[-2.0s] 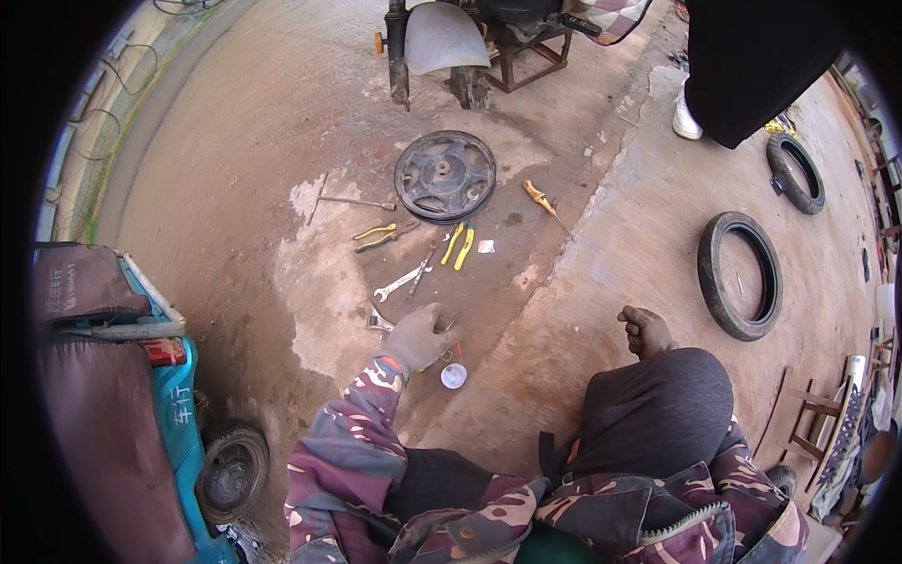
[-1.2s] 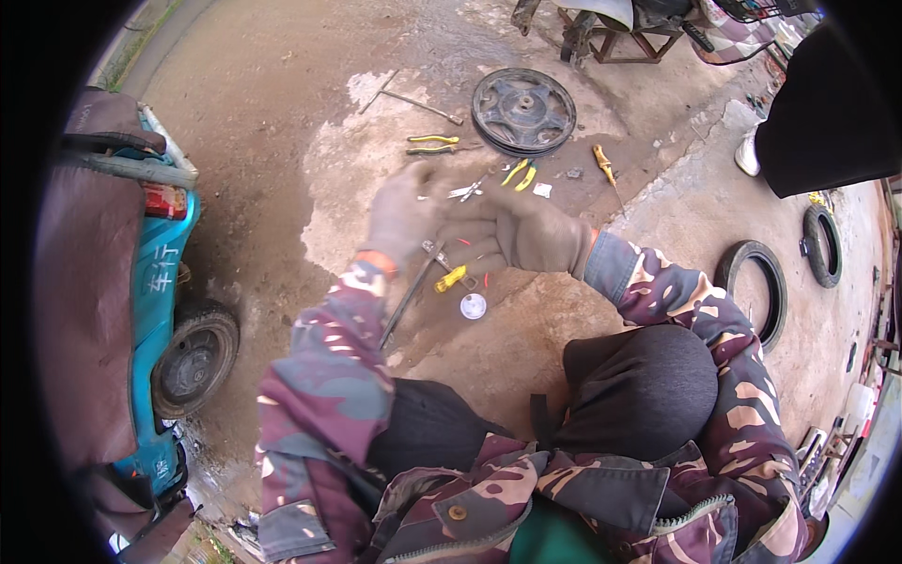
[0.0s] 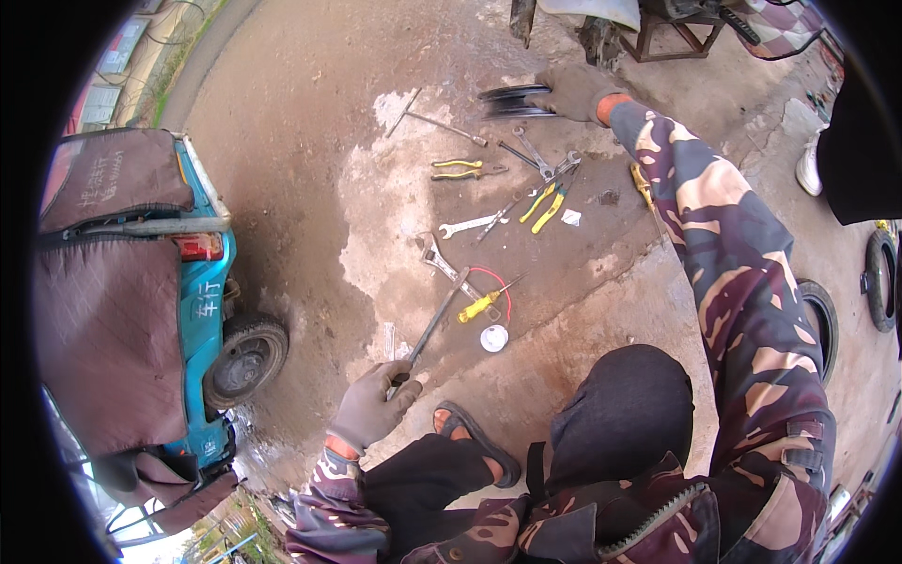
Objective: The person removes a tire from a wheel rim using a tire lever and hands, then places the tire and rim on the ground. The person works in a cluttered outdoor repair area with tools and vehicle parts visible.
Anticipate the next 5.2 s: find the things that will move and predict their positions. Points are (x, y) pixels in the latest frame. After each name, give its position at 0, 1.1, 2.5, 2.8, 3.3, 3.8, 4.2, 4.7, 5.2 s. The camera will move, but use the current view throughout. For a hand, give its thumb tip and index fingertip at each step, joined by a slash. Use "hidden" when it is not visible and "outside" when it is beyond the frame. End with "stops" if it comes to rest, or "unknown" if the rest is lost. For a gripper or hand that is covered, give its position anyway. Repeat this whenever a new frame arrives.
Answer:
dark metal spoked wheel rim: (524, 102) (578, 305) (550, 309) (533, 302) (535, 304) (524, 311) (527, 316) (528, 319) (579, 312)
left hand: (414, 387)/(405, 368) (565, 287)/(546, 262) (532, 319)/(531, 300) (525, 327)/(522, 304) (522, 329)/(520, 307) (524, 310)/(520, 289) (519, 321)/(524, 304) (523, 319)/(518, 315) (550, 360)/(546, 350)
right hand: (534, 100)/(547, 89) (571, 288)/(564, 284) (542, 310)/(541, 287) (539, 314)/(542, 292) (545, 321)/(551, 298) (531, 321)/(527, 297) (536, 328)/(537, 297) (537, 330)/(537, 305) (592, 368)/(597, 352)

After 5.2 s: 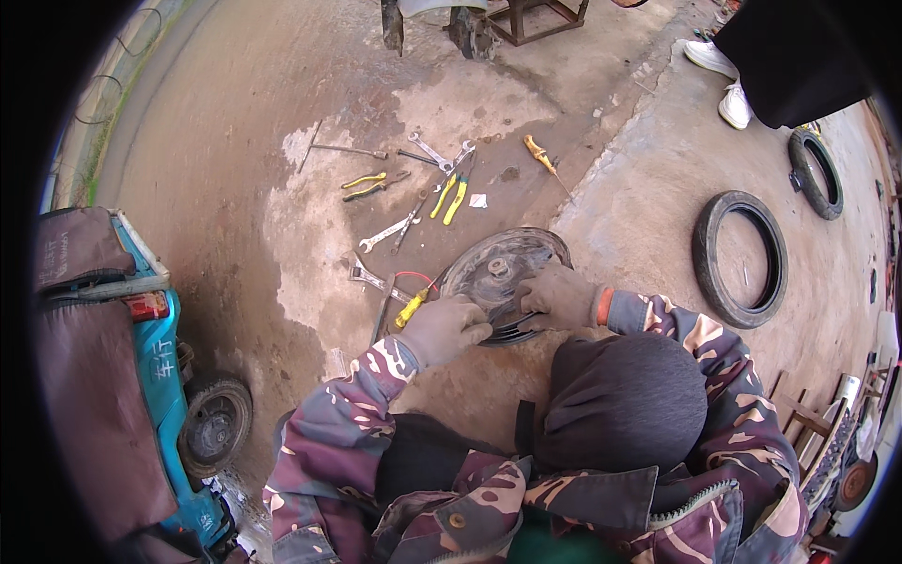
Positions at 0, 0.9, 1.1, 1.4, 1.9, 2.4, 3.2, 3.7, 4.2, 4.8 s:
dark metal spoked wheel rim: (503, 282) (517, 305) (517, 306) (515, 305) (514, 306) (513, 308) (508, 307) (503, 307) (515, 306) (515, 305)
small round white container: (438, 334) (437, 332) (439, 340) (425, 343) hidden hidden hidden hidden (416, 346) (416, 346)
left hand: (486, 333)/(482, 326) (435, 345)/(431, 336) (455, 365)/(448, 356) (427, 344)/(414, 349) (451, 310)/(441, 311) (460, 319)/(449, 320) (456, 320)/(443, 326) (455, 319)/(443, 324) (467, 320)/(453, 323) (470, 321)/(457, 325)
right hand: (532, 331)/(532, 315) (519, 356)/(529, 341) (526, 356)/(536, 344) (529, 342)/(540, 334) (565, 264)/(572, 256) (559, 281)/(569, 274) (552, 283)/(561, 281) (546, 283)/(555, 281) (559, 281)/(569, 283) (560, 280)/(572, 283)

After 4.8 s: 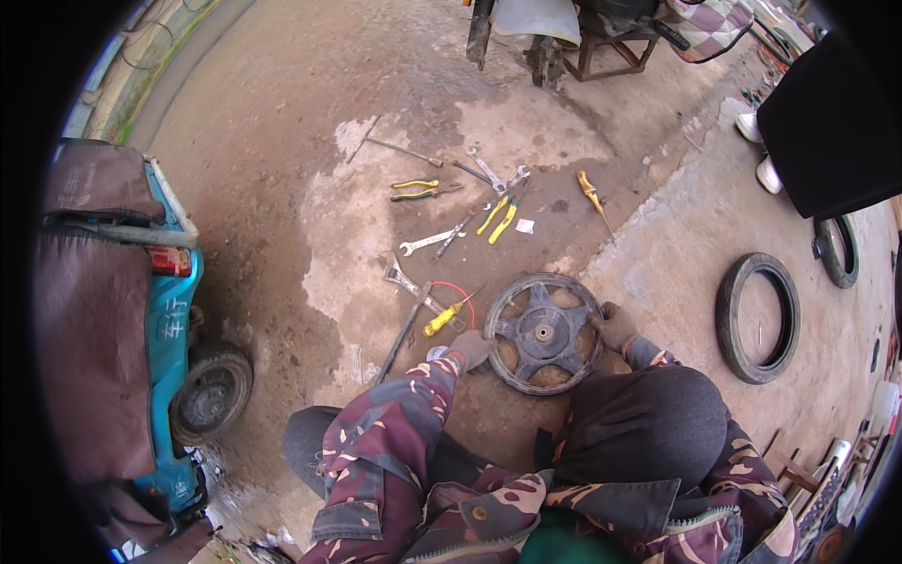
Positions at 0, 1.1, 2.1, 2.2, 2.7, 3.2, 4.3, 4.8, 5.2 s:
dark metal spoked wheel rim: (543, 333) (581, 265) (567, 285) (570, 287) (565, 295) (558, 295) (686, 392) (677, 394) (677, 394)
left hand: (496, 341)/(481, 343) (509, 277)/(516, 248) (515, 259)/(513, 262) (516, 262)/(516, 263) (528, 265)/(526, 269) (504, 264)/(507, 265) (503, 238)/(509, 246) (556, 251)/(554, 253) (707, 243)/(680, 146)
right hand: (589, 315)/(599, 319) (620, 283)/(623, 281) (605, 309)/(595, 299) (603, 309)/(592, 300) (592, 316)/(584, 305) (605, 298)/(597, 296) (719, 408)/(711, 421) (754, 405)/(752, 408) (603, 194)/(571, 192)

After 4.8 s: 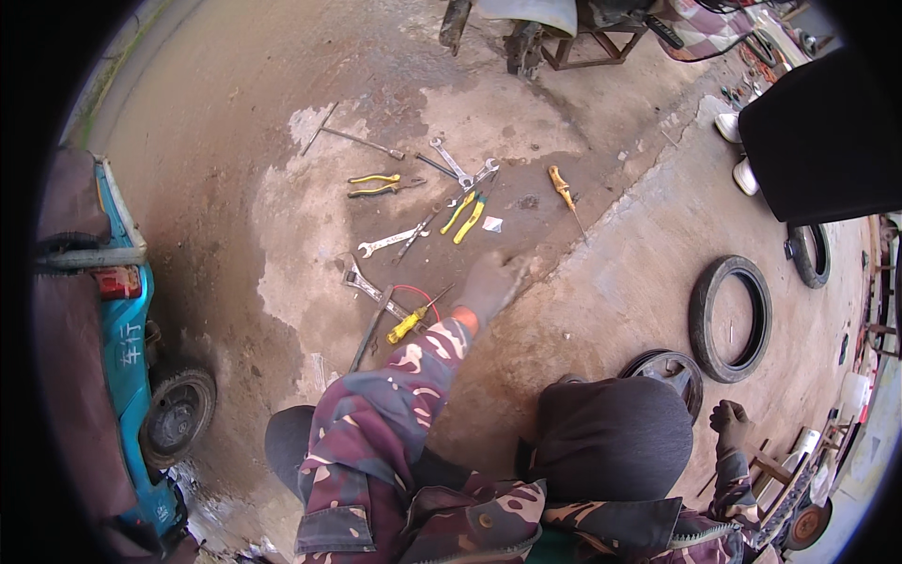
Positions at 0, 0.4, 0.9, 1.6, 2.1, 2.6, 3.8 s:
left hand: (530, 256)/(526, 256) (734, 309)/(713, 188) (268, 523)/(279, 526) outside outside (795, 559)/(790, 558) outside
right hand: (725, 401)/(723, 404) (606, 219)/(564, 209) outside unknown

